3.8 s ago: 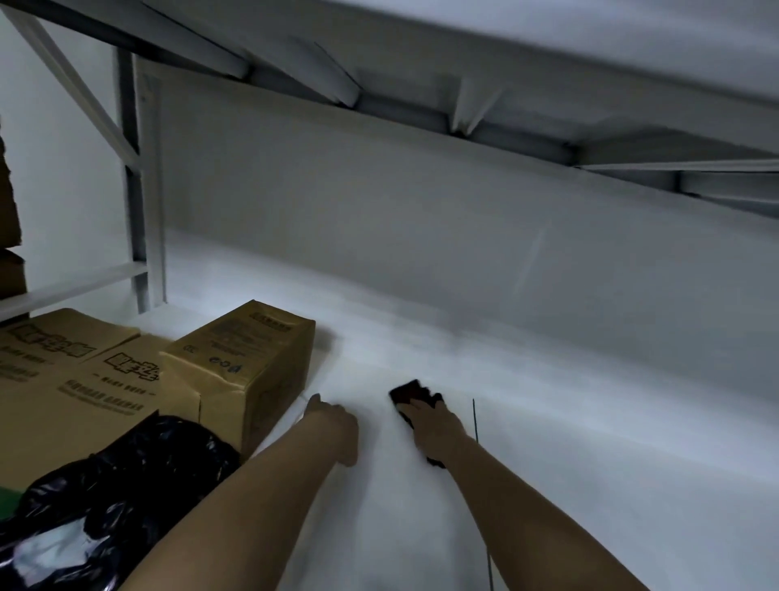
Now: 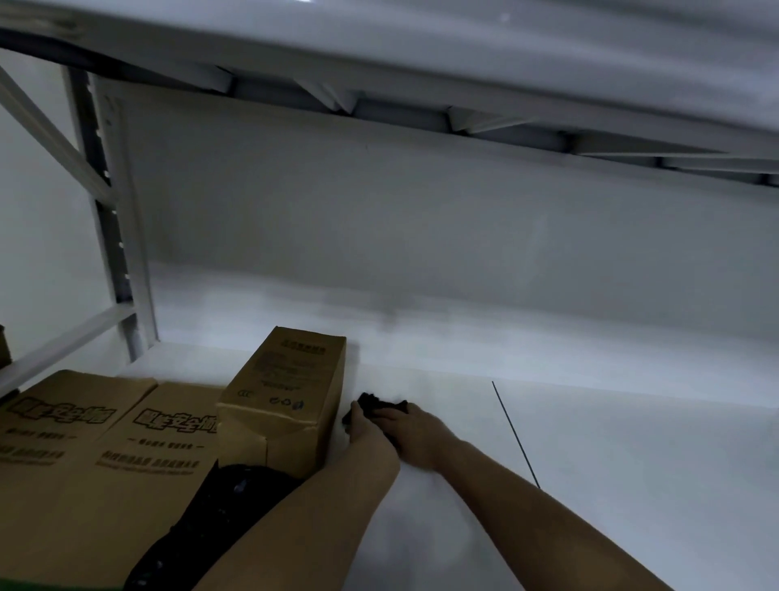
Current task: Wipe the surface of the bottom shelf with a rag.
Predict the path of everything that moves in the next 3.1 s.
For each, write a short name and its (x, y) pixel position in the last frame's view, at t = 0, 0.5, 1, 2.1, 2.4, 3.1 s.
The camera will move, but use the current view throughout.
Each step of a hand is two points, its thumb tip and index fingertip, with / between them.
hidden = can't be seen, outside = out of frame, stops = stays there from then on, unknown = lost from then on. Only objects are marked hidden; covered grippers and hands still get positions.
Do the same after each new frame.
dark brown rag: hidden (428, 415) (479, 421) (501, 387) (419, 383) (407, 395)

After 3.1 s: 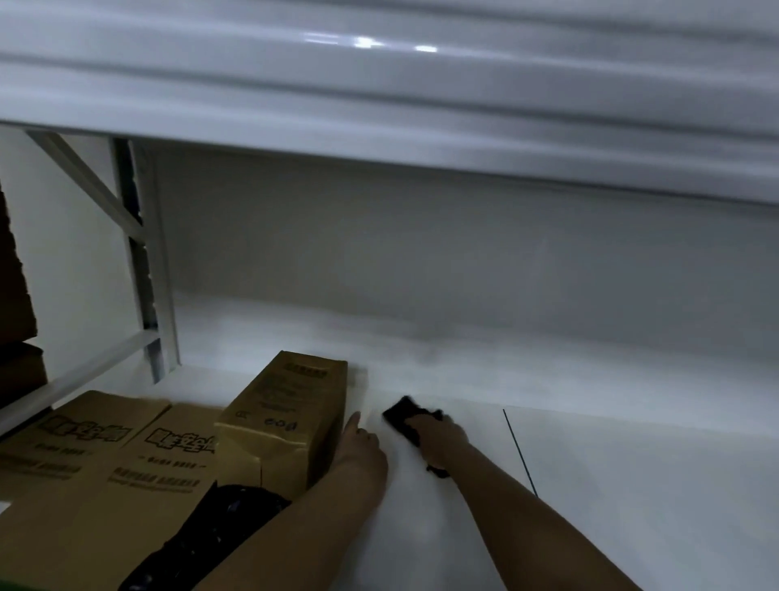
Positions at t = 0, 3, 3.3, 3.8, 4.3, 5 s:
dark brown rag: (411, 422) (404, 470) (394, 489) (449, 485) (453, 493) (529, 513)
left hand: (369, 480)/(378, 442) (364, 527)/(362, 489) (365, 522)/(362, 494) unknown
right hand: (413, 439)/(415, 420) (403, 490)/(380, 456) (401, 511)/(380, 493) (453, 511)/(434, 477) (473, 516)/(445, 478) (531, 542)/(524, 509)

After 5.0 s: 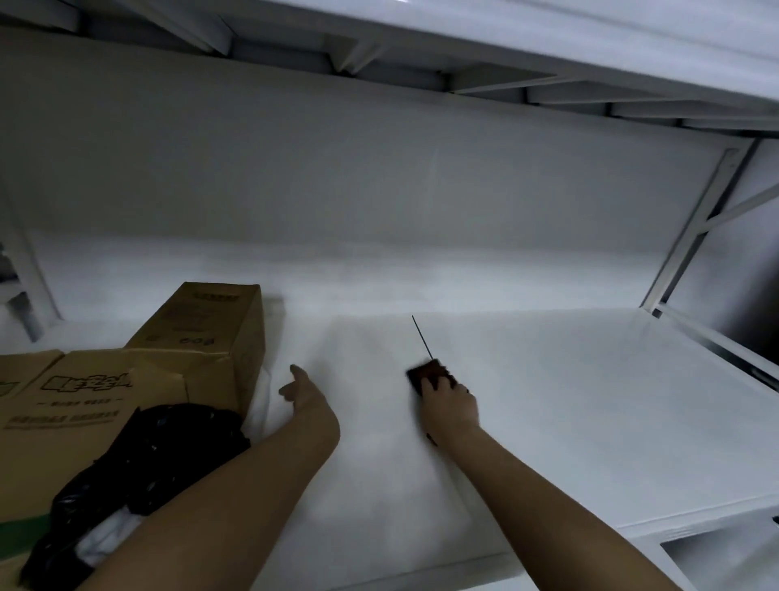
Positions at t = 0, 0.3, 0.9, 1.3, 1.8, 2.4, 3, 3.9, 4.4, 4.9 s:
dark brown rag: (431, 381) (405, 397) (382, 413) (426, 398) (375, 405) (339, 398) (298, 400) (312, 441) (342, 431) (404, 415)
left hand: (291, 416)/(290, 393) (320, 413)/(318, 382) (309, 433)/(302, 398) (307, 433)/(301, 399) (272, 441)/(281, 410) (275, 442)/(273, 422) (267, 458)/(252, 426) (259, 425)/(259, 414) (283, 421)/(282, 412) (308, 420)/(309, 408)
right hand: (433, 400)/(428, 380) (402, 415)/(399, 394) (394, 438)/(378, 408) (420, 415)/(421, 396) (386, 428)/(385, 405) (343, 424)/(341, 398) (291, 422)/(291, 404) (318, 449)/(292, 420) (358, 459)/(333, 424) (404, 432)/(396, 404)

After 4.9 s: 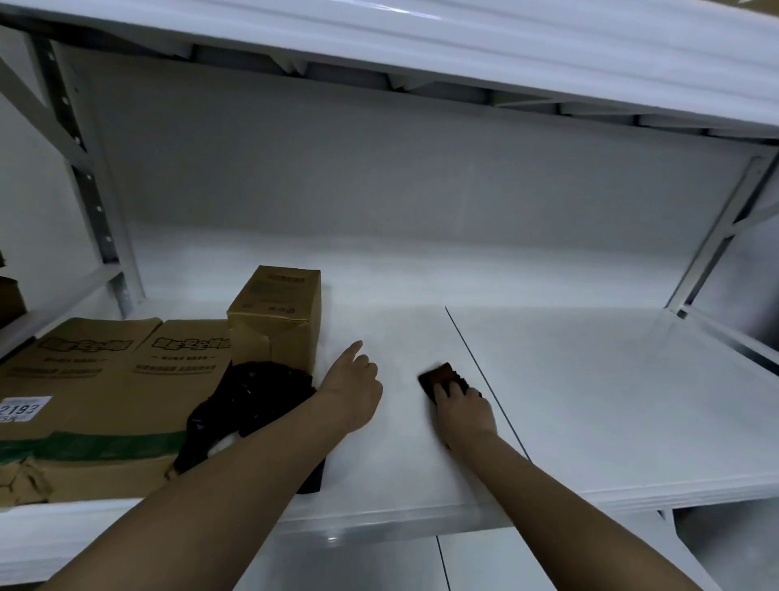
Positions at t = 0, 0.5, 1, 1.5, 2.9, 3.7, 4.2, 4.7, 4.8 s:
dark brown rag: (444, 385) (468, 383) (489, 384) (507, 393) (475, 441) (392, 434) (361, 433) (349, 446) (351, 437)
left hand: (367, 380)/(365, 373) (387, 379)/(384, 371) (402, 387)/(398, 380) (412, 392)/(412, 384) (376, 442)/(369, 403) (333, 432)/(337, 421) (325, 425)/(333, 420) stops
right hand: (445, 398)/(437, 376) (476, 404)/(469, 378) (502, 407)/(492, 382) (510, 420)/(503, 388) (478, 542)/(469, 477) (406, 507)/(398, 463) (373, 504)/(359, 453) (368, 482)/(343, 453) (362, 498)/(340, 456)

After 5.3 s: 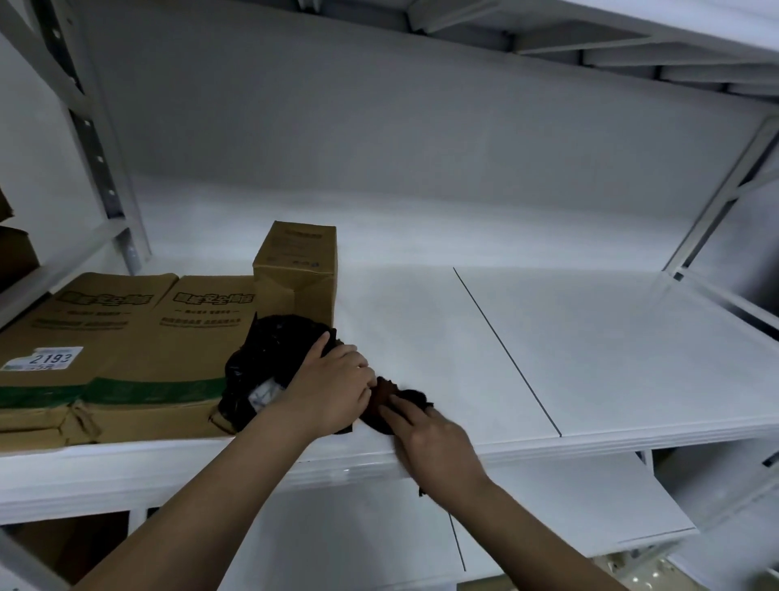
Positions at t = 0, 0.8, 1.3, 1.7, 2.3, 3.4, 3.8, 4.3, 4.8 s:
dark brown rag: (391, 407) (424, 440) (551, 433) (462, 439) (369, 451) (452, 299) (377, 252) (233, 200) (207, 194)
left hand: (374, 377)/(379, 372) (418, 387)/(425, 382) (450, 425)/(460, 422) (419, 392)/(429, 386) (372, 400)/(382, 402) (455, 270)/(460, 277) (367, 240)/(383, 232) (218, 211)/(217, 201) (194, 213)/(196, 222)
right hand: (400, 449)/(378, 418) (456, 481)/(416, 453) (567, 496)/(544, 446) (473, 509)/(452, 456) (393, 479)/(348, 467) (461, 289)/(474, 236) (380, 192)/(390, 171) (207, 151)/(225, 143) (211, 138)/(232, 152)

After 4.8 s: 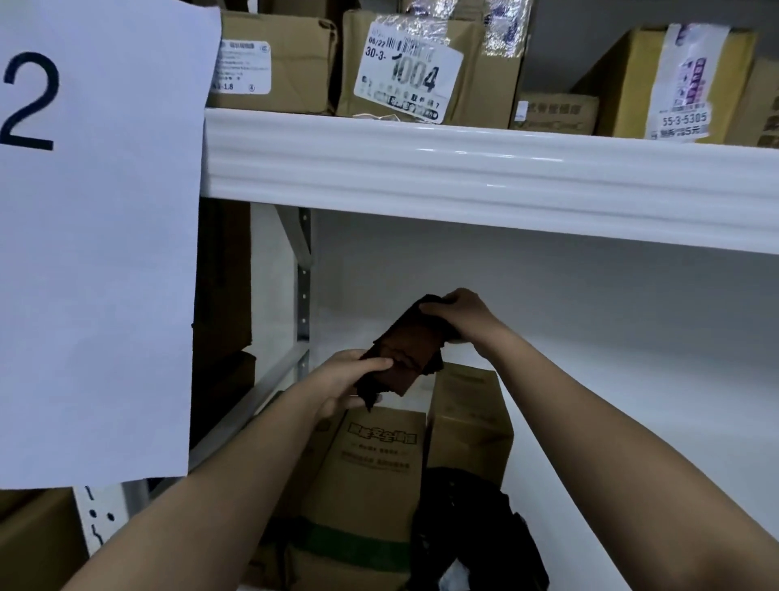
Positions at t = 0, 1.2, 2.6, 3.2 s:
dark brown rag: (408, 347) (347, 371) (336, 386) (346, 389)
left hand: (396, 363)/(391, 368) (339, 341)/(334, 351) (329, 353)/(323, 360) (341, 352)/(336, 356)
right hand: (418, 302)/(430, 312) (364, 357)/(364, 358) (363, 381)/(363, 380) (362, 353)/(369, 356)

